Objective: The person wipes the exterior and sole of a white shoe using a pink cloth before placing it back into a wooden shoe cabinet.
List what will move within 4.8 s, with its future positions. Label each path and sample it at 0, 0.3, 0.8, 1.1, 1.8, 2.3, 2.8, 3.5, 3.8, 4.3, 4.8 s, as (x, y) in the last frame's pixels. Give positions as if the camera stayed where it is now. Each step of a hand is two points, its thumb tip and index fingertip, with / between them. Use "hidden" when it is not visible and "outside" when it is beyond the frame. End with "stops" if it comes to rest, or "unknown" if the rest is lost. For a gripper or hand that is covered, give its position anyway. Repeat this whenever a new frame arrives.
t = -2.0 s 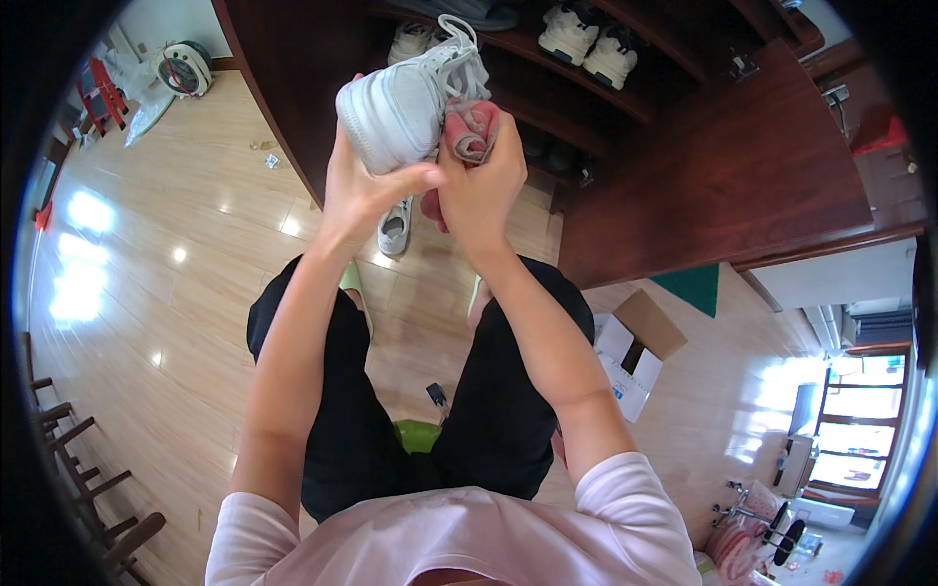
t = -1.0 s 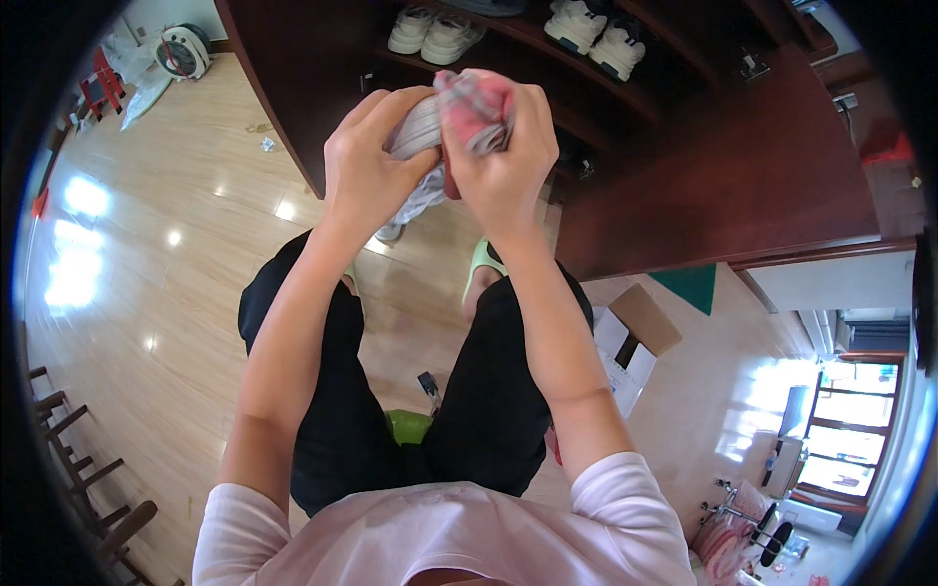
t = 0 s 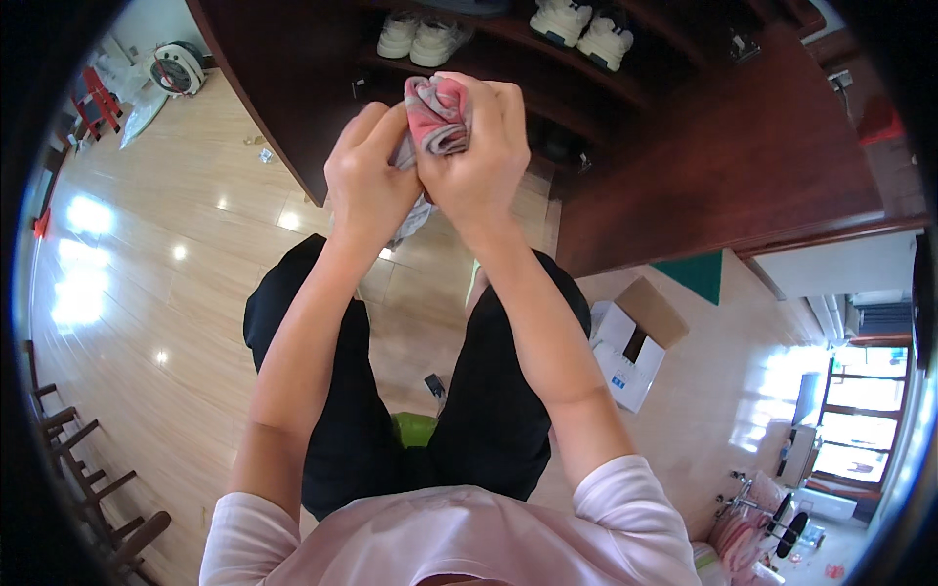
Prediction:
white sneaker: (409, 183) (424, 176) (415, 164) (386, 196) (405, 236) (400, 231) (413, 223) (416, 220) (413, 221) (404, 223) (428, 211)
pink and grey cloth: (437, 116) (480, 122) (477, 125) (427, 147) (472, 120) (439, 132) (473, 105) (454, 115) (448, 115) (422, 148) (499, 94)
left hand: (422, 146)/(419, 102) (434, 152)/(429, 108) (410, 104)/(389, 88) (324, 81)/(393, 102) (385, 101)/(416, 131) (356, 105)/(373, 145) (372, 110)/(423, 134) (359, 106)/(397, 120) (363, 106)/(398, 125) (349, 105)/(384, 122) (429, 177)/(409, 115)
right hand: (433, 95)/(462, 78) (467, 89)/(465, 90) (479, 84)/(472, 86) (401, 145)/(413, 106) (453, 98)/(457, 83) (415, 137)/(424, 105) (451, 99)/(452, 81) (417, 140)/(425, 100) (422, 125)/(434, 97) (402, 154)/(408, 125) (464, 90)/(483, 88)

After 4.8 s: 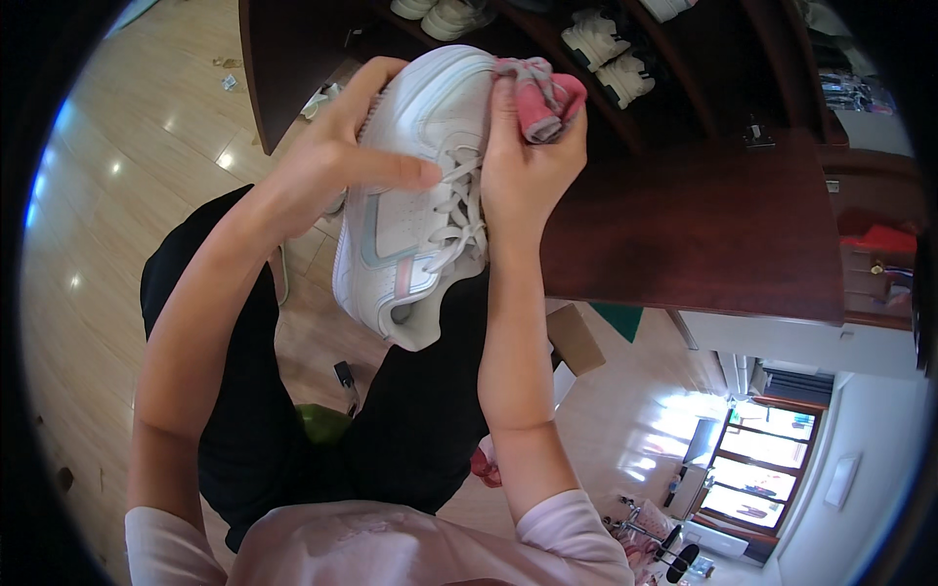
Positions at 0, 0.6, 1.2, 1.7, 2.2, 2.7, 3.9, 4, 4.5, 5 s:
white sneaker: (413, 202) (413, 155) (409, 175) (425, 175) (424, 173) (409, 185) (396, 133) (392, 131) (407, 135) (414, 133)
pink and grey cloth: (539, 100) (578, 124) (549, 93) (549, 79) (517, 67) (533, 108) (508, 101) (529, 91) (524, 93) (510, 92)
left hand: (439, 167)/(426, 83) (438, 126)/(407, 59) (439, 114)/(409, 88) (439, 170)/(396, 91) (434, 169)/(383, 93) (423, 164)/(372, 103) (408, 123)/(357, 57) (408, 121)/(355, 57) (418, 123)/(362, 58) (431, 134)/(371, 55)
right hand: (505, 80)/(524, 86) (582, 113)/(581, 90) (505, 94)/(526, 81) (521, 87)/(559, 66) (493, 75)/(522, 69) (535, 83)/(512, 88) (474, 125)/(511, 88) (486, 119)/(528, 87) (510, 97)/(555, 75) (458, 89)/(517, 60)

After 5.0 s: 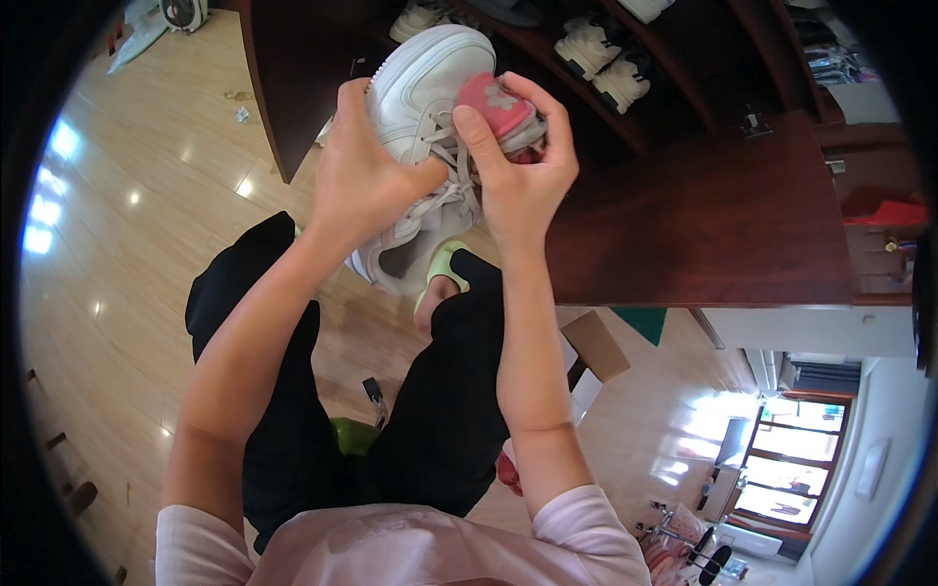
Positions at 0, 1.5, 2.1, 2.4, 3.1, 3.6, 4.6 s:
white sneaker: (421, 158) (436, 178) (421, 181) (421, 183) (413, 179) (407, 175) (404, 162)
pink and grey cloth: (501, 114) (539, 95) (507, 93) (507, 92) (490, 101) (492, 89) (481, 92)
left hand: (435, 159)/(374, 89) (439, 175)/(393, 109) (430, 175)/(378, 111) (428, 180)/(379, 118) (420, 173)/(374, 112) (409, 171)/(366, 107) (414, 158)/(372, 96)
right hand: (453, 117)/(505, 82) (502, 78)/(533, 76) (469, 79)/(495, 73) (466, 84)/(489, 80) (453, 90)/(480, 83) (448, 85)/(474, 78) (443, 87)/(473, 76)

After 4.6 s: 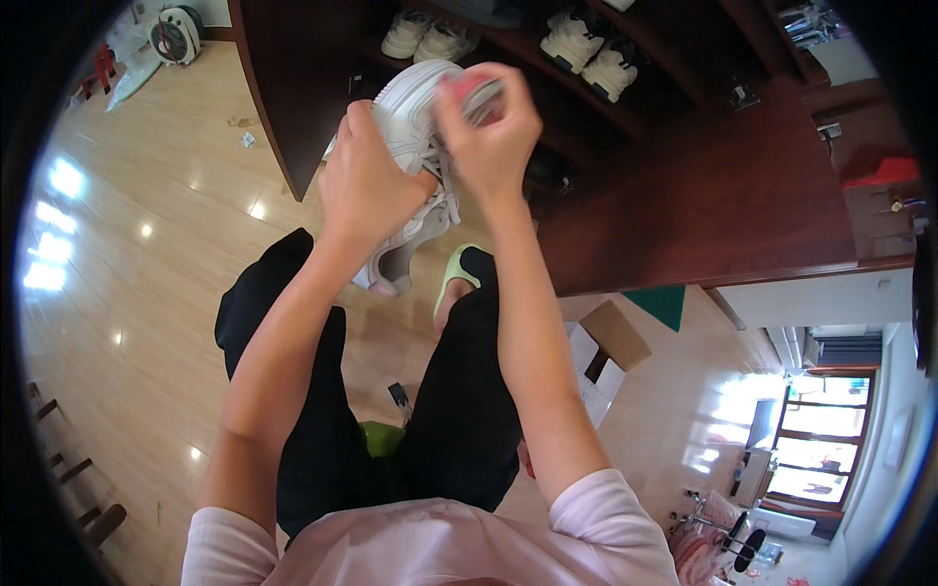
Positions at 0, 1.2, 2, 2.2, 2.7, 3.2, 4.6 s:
white sneaker: (410, 168) (410, 150) (415, 172) (415, 173) (413, 188) (415, 163) (446, 216)
pink and grey cloth: (475, 97) (509, 95) (470, 120) (495, 99) (497, 89) (501, 95) (563, 125)
left hand: (420, 164)/(374, 110) (411, 158)/(384, 92) (422, 172)/(378, 110) (417, 172)/(378, 115) (415, 174)/(383, 130) (401, 140)/(372, 85) (439, 214)/(460, 127)
right hand: (439, 95)/(466, 82) (471, 90)/(484, 91) (454, 99)/(473, 99) (459, 87)/(480, 87) (465, 84)/(480, 82) (465, 106)/(499, 79) (545, 103)/(563, 100)

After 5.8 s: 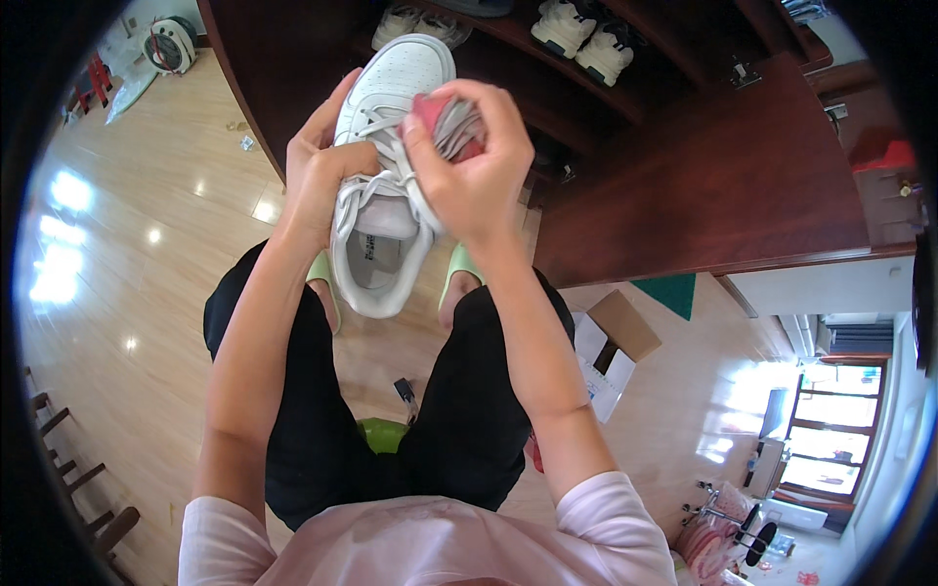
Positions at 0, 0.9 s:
white sneaker: (387, 173) (375, 138)
pink and grey cloth: (447, 127) (473, 126)
left hand: (374, 160)/(368, 78) (353, 132)/(329, 45)

